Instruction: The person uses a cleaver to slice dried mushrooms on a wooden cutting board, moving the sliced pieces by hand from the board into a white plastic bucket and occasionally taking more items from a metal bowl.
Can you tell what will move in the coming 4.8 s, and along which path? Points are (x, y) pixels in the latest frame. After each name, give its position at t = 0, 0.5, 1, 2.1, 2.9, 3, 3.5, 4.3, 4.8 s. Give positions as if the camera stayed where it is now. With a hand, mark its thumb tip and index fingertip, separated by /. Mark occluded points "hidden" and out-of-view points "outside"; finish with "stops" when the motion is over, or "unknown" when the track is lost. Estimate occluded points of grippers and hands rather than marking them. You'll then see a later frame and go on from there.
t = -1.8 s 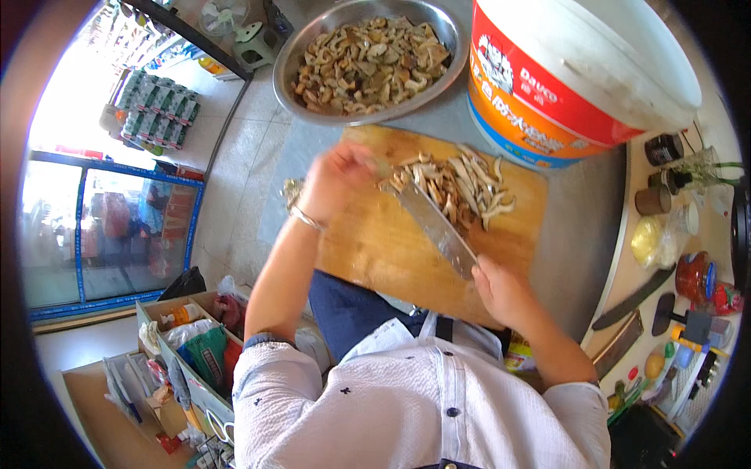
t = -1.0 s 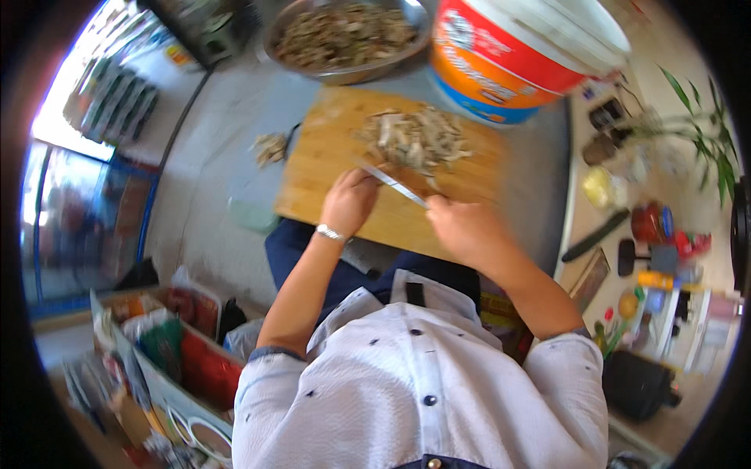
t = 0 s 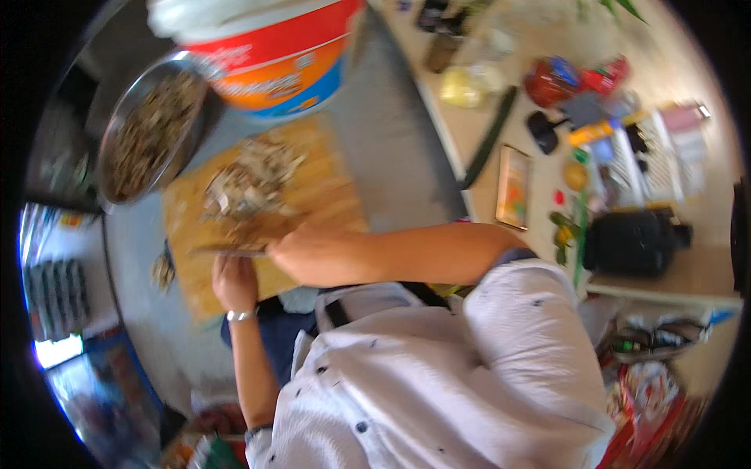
steel cleaver: (232, 249) (242, 234) (254, 226) (253, 220) (255, 210) (256, 210) (257, 210) (240, 228) (242, 231)
flat grey-brown mushroom piece: hidden hidden hidden (152, 120) (248, 237) (256, 240) (263, 247) stops
left hand: (242, 254)/(241, 250) (250, 251)/(248, 249) (125, 219)/(122, 215) (149, 137)/(147, 132) (245, 253)/(245, 234) (248, 257)/(251, 238) (238, 251)/(237, 236) (241, 246)/(238, 240) (242, 244)/(240, 242)
right hand: (289, 260)/(296, 257) (287, 243)/(297, 237) (302, 237)/(312, 232) (304, 230)/(314, 224) (302, 214)/(316, 208) (301, 213)/(317, 209) (301, 212)/(316, 208) (281, 227)/(291, 219) (281, 227)/(296, 224)

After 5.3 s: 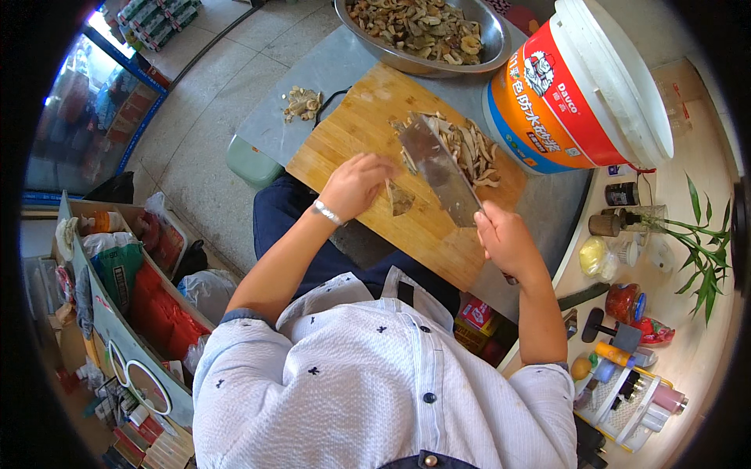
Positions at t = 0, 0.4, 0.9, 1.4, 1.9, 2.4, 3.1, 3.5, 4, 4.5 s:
steel cleaver: (440, 171) (422, 186) (418, 181) (415, 177) (430, 161) (435, 169) (423, 186) (423, 174) (434, 168) (435, 165)
pale yellow mushroom cap: (471, 45) (471, 45) (471, 45) (471, 45) (471, 45) (471, 45) (466, 31) (463, 22) (380, 132) (373, 149)
left hand: (383, 183)/(396, 174) (392, 196)/(404, 190) (393, 195)/(397, 189) (396, 195)/(396, 191) (396, 189)/(395, 186) (354, 53)/(347, 58) (458, 52)/(456, 54) (457, 28)/(458, 27) (377, 140)/(379, 132) (364, 166)/(369, 152)
right hand: (477, 217)/(483, 224) (462, 225)/(467, 225) (457, 219)/(462, 216) (448, 216)/(456, 216) (455, 211)/(460, 219) (463, 214)/(470, 216) (450, 232)/(452, 218) (454, 222)/(459, 226) (463, 210)/(470, 216) (459, 212)/(466, 222)

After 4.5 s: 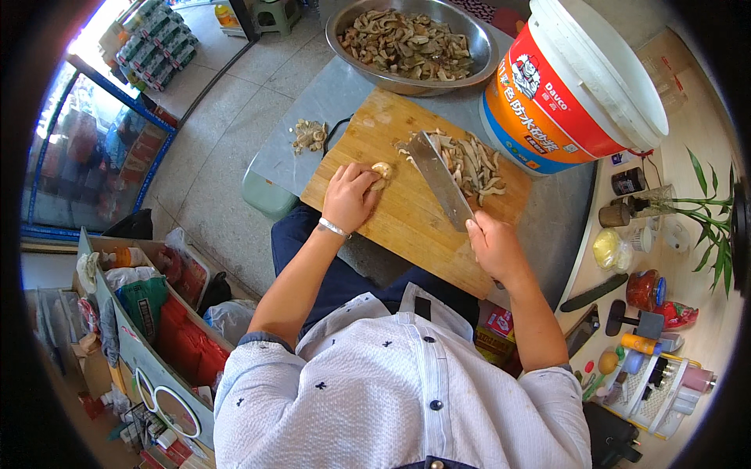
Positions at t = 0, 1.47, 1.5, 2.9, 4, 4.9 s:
steel cleaver: (440, 181) (410, 191) (410, 192) (416, 192) (402, 199) (390, 188)
left hand: (374, 189)/(377, 176) (368, 188)/(371, 178) (368, 188)/(371, 179) (380, 185)/(383, 173) (361, 195)/(364, 187) (363, 190)/(365, 183)
right hand: (468, 223)/(476, 232) (443, 227)/(453, 243) (443, 229)/(453, 245) (449, 232)/(459, 246) (446, 224)/(442, 216) (428, 223)/(437, 228)

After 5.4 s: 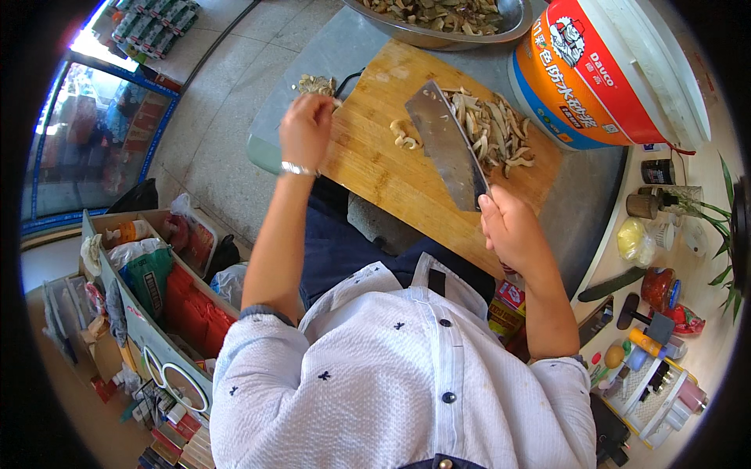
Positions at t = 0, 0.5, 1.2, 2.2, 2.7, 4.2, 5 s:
steel cleaver: (447, 147) (443, 158) (424, 158) (425, 153) (402, 128) (451, 164) (437, 165)
pale yellow mushroom cap: (405, 134) (397, 129) (380, 130) hidden hidden hidden hidden
left hand: (328, 107)/(328, 101) (388, 143)/(393, 136) (384, 142)/(381, 132) (381, 140)/(383, 134) (381, 140)/(380, 135) (399, 164)/(406, 156) (400, 163)/(407, 155)
right hand: (480, 199)/(489, 216) (475, 209)/(481, 231) (458, 218)/(466, 232) (464, 192)/(474, 211) (438, 152)/(444, 166) (481, 222)/(485, 233) (468, 220)/(477, 227)

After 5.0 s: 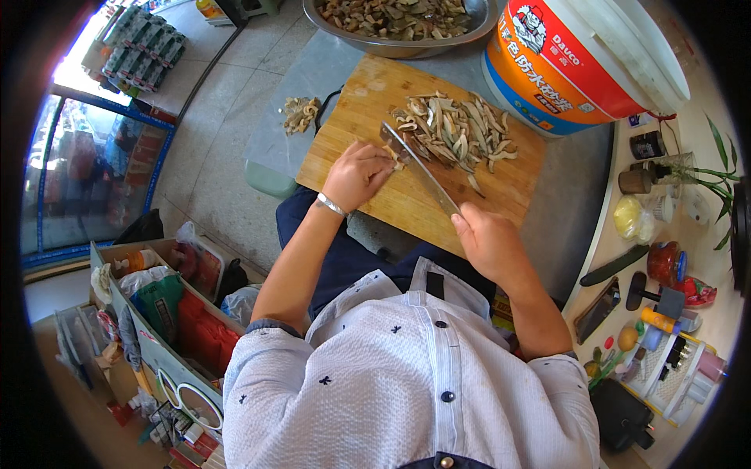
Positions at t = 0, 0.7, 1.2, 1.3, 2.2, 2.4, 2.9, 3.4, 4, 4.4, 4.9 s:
steel cleaver: (420, 169) (417, 175) (446, 162) (442, 165) (413, 140) (405, 139) (409, 141) (406, 132) (404, 138) stops
curled tan mushroom cap: (393, 161) (397, 161) (386, 146) (387, 147) (395, 156) stops
left hand: (387, 171)/(392, 164) (397, 169)/(396, 160) (370, 153)/(356, 158) (362, 152)/(353, 151) (388, 155)/(391, 149) stops
right hand: (455, 217)/(466, 224) (451, 224)/(461, 224) (477, 217)/(484, 230) (475, 220)/(481, 231) (452, 179)/(459, 189) (448, 177)/(457, 186) (451, 179)/(458, 192) (446, 165)/(452, 178) (447, 174)/(455, 185) (431, 169)/(438, 179) (441, 178)/(447, 187)

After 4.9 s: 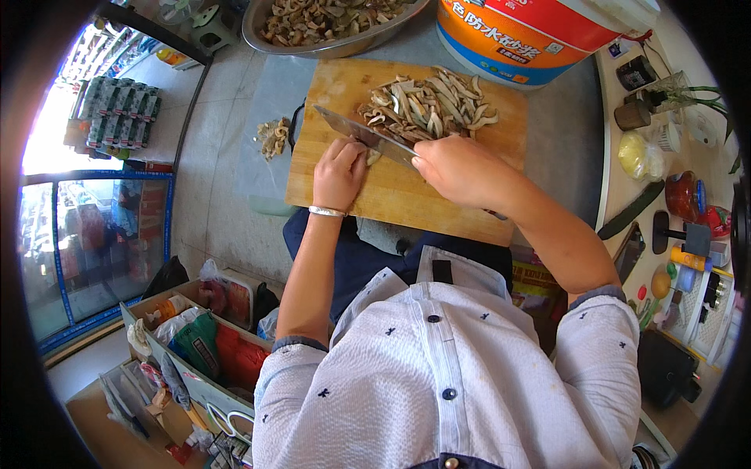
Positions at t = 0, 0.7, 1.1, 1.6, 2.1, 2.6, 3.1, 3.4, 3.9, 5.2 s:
steel cleaver: (366, 136) (363, 140) (360, 143) (354, 147) (352, 147) (374, 131) (493, 128) (460, 130) (384, 188) (415, 142)
left hand: (363, 154)/(362, 149) (363, 160)/(363, 153) (363, 161)/(364, 156) (362, 169)/(363, 163) (361, 168)/(361, 162) (361, 167)/(359, 162) (414, 101)/(402, 79) (325, 61)/(315, 40) (322, 41)/(319, 32) (265, 125)/(268, 112)
right hand: (417, 164)/(429, 171) (416, 167)/(432, 171) (406, 166)/(421, 171) (405, 172)/(419, 173) (402, 175)/(412, 176) (413, 157)/(426, 165) (527, 168)/(522, 185) (502, 169)/(497, 186) (434, 220)/(446, 226) (456, 174)/(467, 189)

